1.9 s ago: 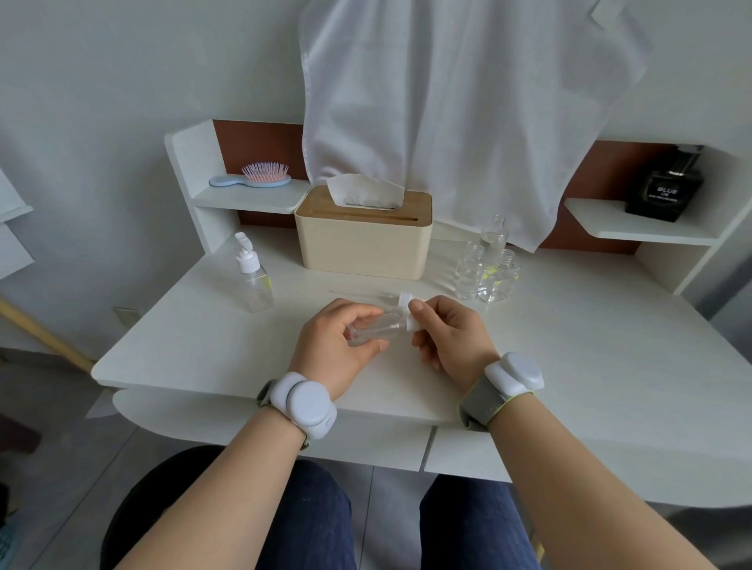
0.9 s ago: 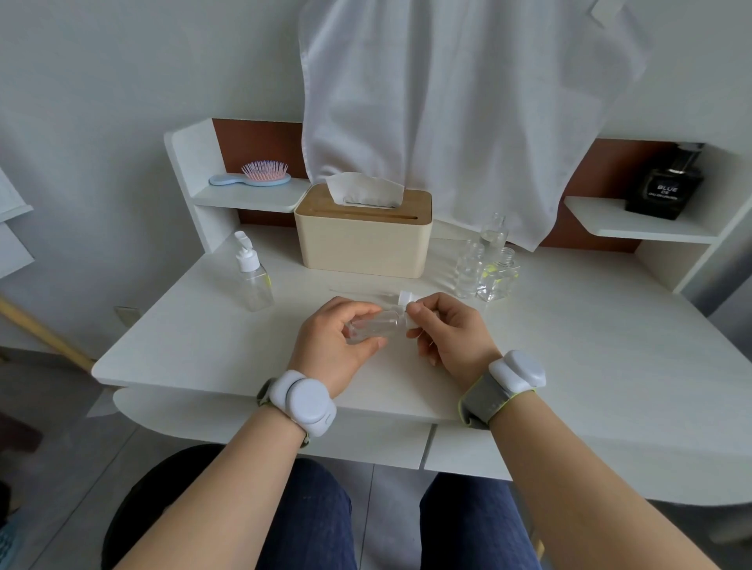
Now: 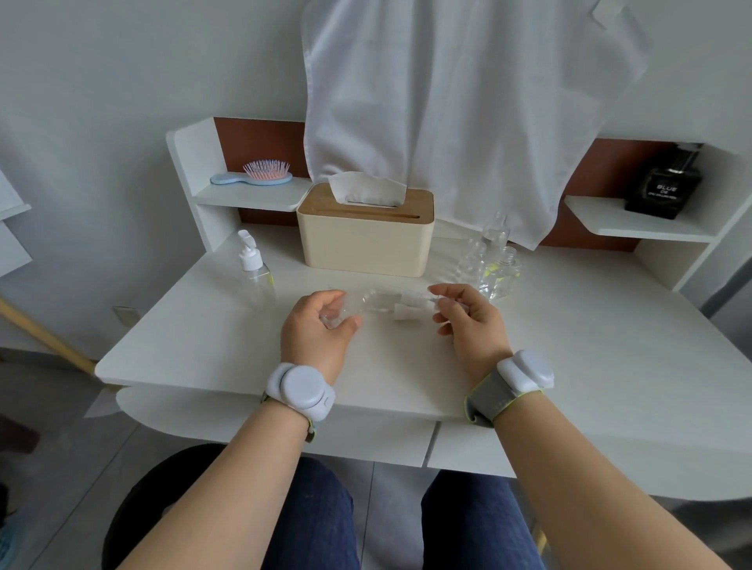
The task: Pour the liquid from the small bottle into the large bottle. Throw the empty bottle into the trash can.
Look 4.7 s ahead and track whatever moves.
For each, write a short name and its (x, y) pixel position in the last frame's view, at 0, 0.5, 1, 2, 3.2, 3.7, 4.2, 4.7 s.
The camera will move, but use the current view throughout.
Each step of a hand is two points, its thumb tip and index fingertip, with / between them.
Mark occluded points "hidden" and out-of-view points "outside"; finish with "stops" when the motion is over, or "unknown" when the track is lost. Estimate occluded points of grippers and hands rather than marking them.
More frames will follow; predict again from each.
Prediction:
small clear plastic bottle: (345, 309) (327, 294) (334, 297) (292, 334) (86, 508) hidden hidden hidden
white spray head with tube: (414, 311) (411, 326) stops
left hand: (358, 316)/(346, 293) (337, 303)/(325, 289) (344, 305)/(332, 290) (302, 345)/(289, 317) (105, 510)/(89, 505) (100, 496)/(94, 477) (85, 406)/(67, 384) (203, 310)/(195, 284)
right hand: (442, 303)/(430, 291) (396, 325)/(394, 310) (404, 328)/(400, 308) (392, 336)/(381, 292) (231, 345)/(216, 351) (233, 344)/(218, 351) (233, 341)/(217, 346) (258, 245)/(246, 224)

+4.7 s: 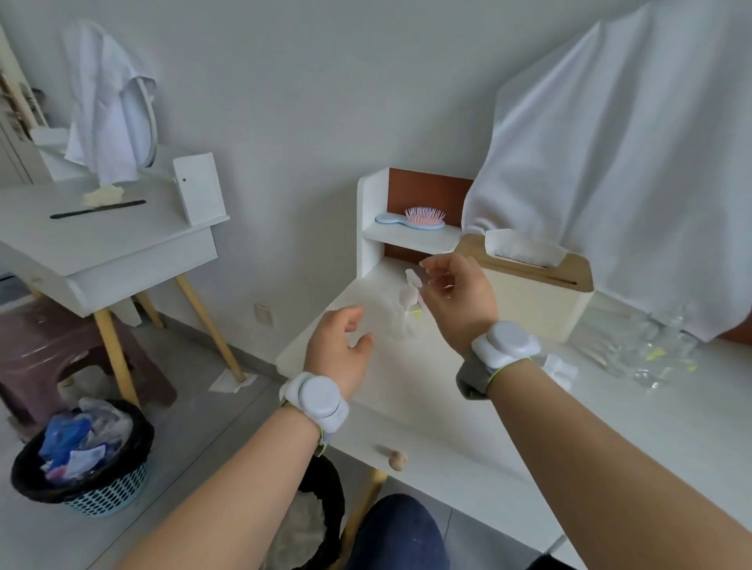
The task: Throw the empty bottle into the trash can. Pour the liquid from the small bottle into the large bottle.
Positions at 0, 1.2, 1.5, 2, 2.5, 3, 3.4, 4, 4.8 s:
small clear bottle with yellow sticker: (408, 320) (432, 326) (469, 339) (501, 380) (525, 405) (517, 403) (511, 406) (516, 410) (508, 409)
white pump head with long nozzle: (410, 291) (453, 285) (488, 294) (536, 338) (567, 364) (549, 359) (543, 357) (553, 363) (545, 362)
left hand: (367, 333)/(364, 309) (458, 329)/(439, 323) (502, 347)/(481, 351) (533, 404)/(512, 390) (559, 430)/(532, 399) (546, 425)/(521, 395) (539, 426)/(515, 398) stops
right hand: (428, 287)/(422, 267) (427, 289)/(450, 293) (461, 301)/(485, 307) (515, 352)/(509, 347) (545, 361)/(561, 349) (547, 351)/(568, 325) (534, 360)/(556, 331) (529, 362)/(545, 343) (519, 359)/(541, 342)

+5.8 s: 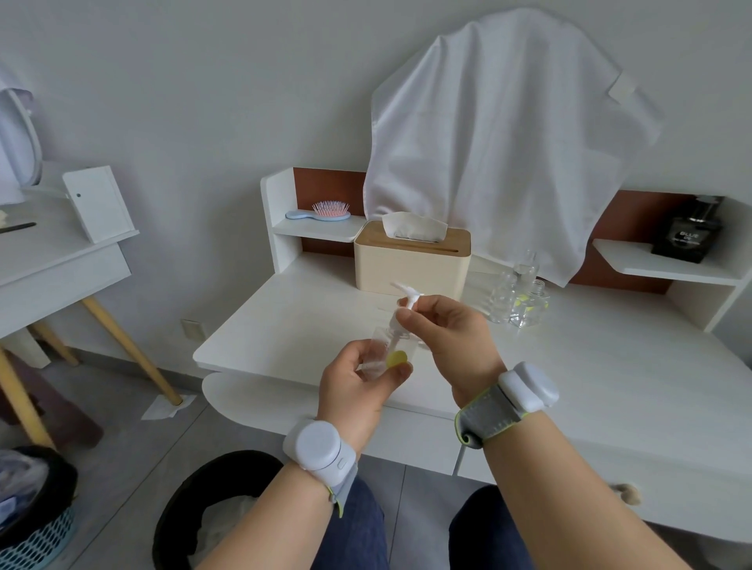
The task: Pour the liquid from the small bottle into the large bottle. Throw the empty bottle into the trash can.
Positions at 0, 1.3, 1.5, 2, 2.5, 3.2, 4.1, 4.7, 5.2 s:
small clear bottle with yellow sticker: (389, 354) (389, 356) (388, 355) (387, 355) (387, 358) (387, 360) (275, 387) (164, 470) (211, 483)
white pump head with long nozzle: (407, 307) (411, 308) (407, 306) (407, 306) (405, 309) (410, 306) (375, 288) (296, 315) (298, 320)
left hand: (410, 360)/(391, 345) (411, 363)/(392, 346) (408, 362)/(390, 347) (407, 364)/(389, 348) (408, 368)/(389, 351) (408, 367)/(388, 350) (293, 399)/(281, 380) (177, 471)/(166, 468) (198, 479)/(181, 479)
right hand: (400, 313)/(403, 311) (380, 310)/(400, 308) (384, 313)/(406, 302) (389, 299)/(410, 292) (398, 314)/(419, 284) (386, 313)/(408, 299) (359, 287)/(366, 296) (280, 317)/(294, 324) (282, 325)/(296, 330)

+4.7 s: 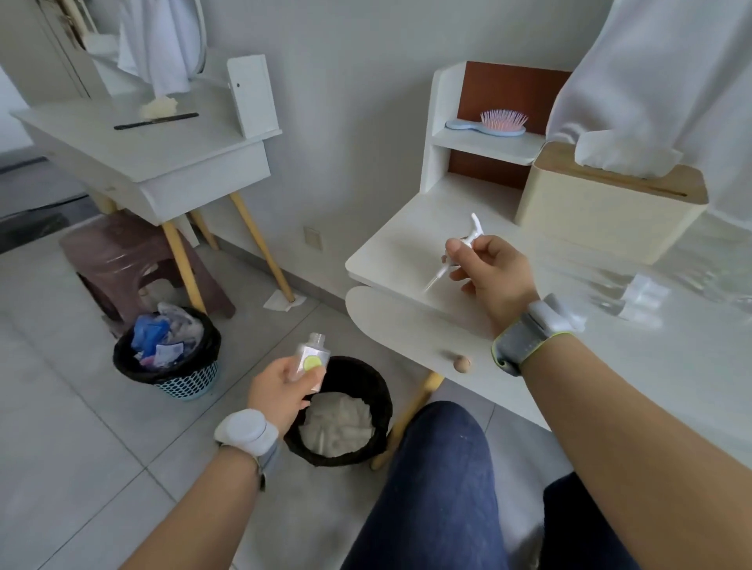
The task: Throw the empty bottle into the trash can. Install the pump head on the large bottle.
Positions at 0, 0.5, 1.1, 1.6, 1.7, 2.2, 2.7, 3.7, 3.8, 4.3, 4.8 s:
small clear bottle with yellow sticker: (309, 363) (337, 383) hidden hidden hidden hidden hidden hidden hidden hidden hidden
white pump head with long nozzle: (464, 242) (463, 249) (466, 249) (556, 258) (582, 259) (706, 294) (684, 326) (677, 325) (676, 325) hidden hidden
left hand: (321, 368)/(310, 362) (329, 377)/(312, 371) (357, 337)/(354, 325) (461, 315)/(459, 299) (485, 312)/(484, 296) (604, 320)/(594, 288) (622, 325)/(624, 298) (638, 313)/(644, 295) (655, 316)/(677, 294) (745, 284)/outside (737, 287)/(727, 238)
right hand: (450, 241)/(457, 252) (448, 252)/(457, 259) (451, 253)/(459, 259) (542, 259)/(545, 259) (571, 259)/(574, 256) (690, 298)/(702, 294) (676, 326)/(696, 321) (670, 299)/(693, 283) (730, 271)/outside outside (751, 291)/outside

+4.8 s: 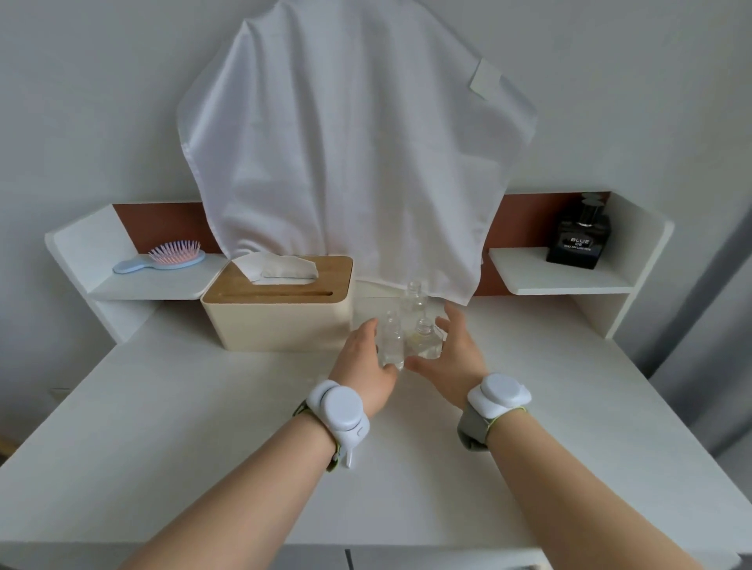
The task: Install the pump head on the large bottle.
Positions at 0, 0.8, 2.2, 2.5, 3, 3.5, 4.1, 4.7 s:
white pump head with long nozzle: hidden hidden (321, 440) (322, 442) (302, 407) (355, 375) (414, 322) (389, 371)
square glass bottle with yellow sticker: (423, 344) (444, 357) (386, 417) (383, 424) (383, 424) (383, 424) (383, 424) (386, 419)
left hand: (390, 362)/(376, 318) (393, 368)/(374, 318) (318, 448)/(318, 419) (323, 444)/(316, 424) (332, 399)/(314, 382) (368, 387)/(347, 375) (369, 423)/(365, 373) (400, 428)/(381, 383)
right hand: (405, 359)/(445, 303) (424, 367)/(460, 316) (361, 432)/(404, 385) (365, 418)/(423, 352) (378, 360)/(382, 351) (363, 384)/(374, 353) (400, 329)/(416, 295) (386, 385)/(385, 348)

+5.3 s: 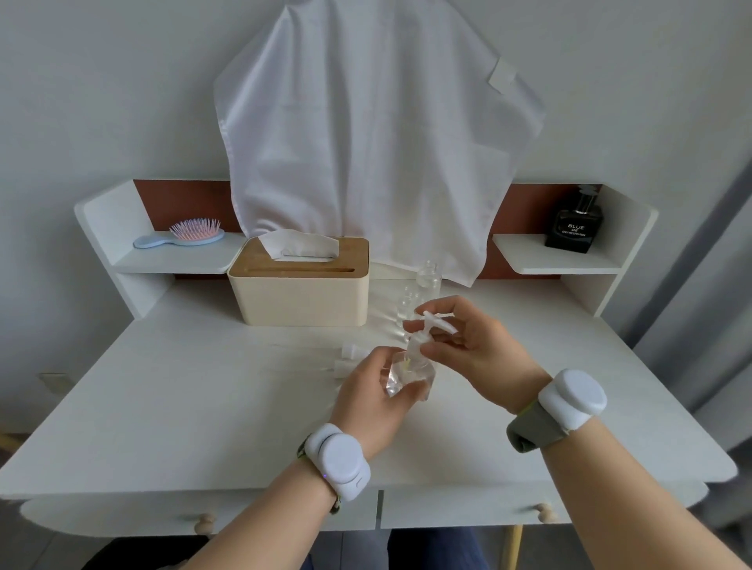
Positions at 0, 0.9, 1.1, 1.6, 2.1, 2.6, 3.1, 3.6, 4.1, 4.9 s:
white pump head with long nozzle: (423, 335) (420, 321) (417, 319) (413, 319) stops
square glass bottle with yellow sticker: (410, 374) (404, 373) (403, 370) (397, 366) (397, 367) (394, 363) (396, 365) (392, 361) (397, 368) (394, 370)
left hand: (427, 382)/(413, 356) (409, 361)/(419, 349) (407, 357)/(419, 349) (409, 359)/(409, 340) (402, 370)/(403, 341) (398, 366)/(395, 340) (401, 369)/(397, 342) (398, 365)/(397, 340) (406, 370)/(398, 344) (402, 374)/(397, 346)
right hand: (424, 347)/(420, 317) (424, 326)/(412, 295) (424, 323)/(410, 294) (421, 317)/(414, 285) (416, 322)/(415, 292) (423, 315)/(410, 292) (404, 324)/(410, 294) (419, 319)/(395, 305) (407, 330)/(409, 316) (407, 326)/(398, 314)

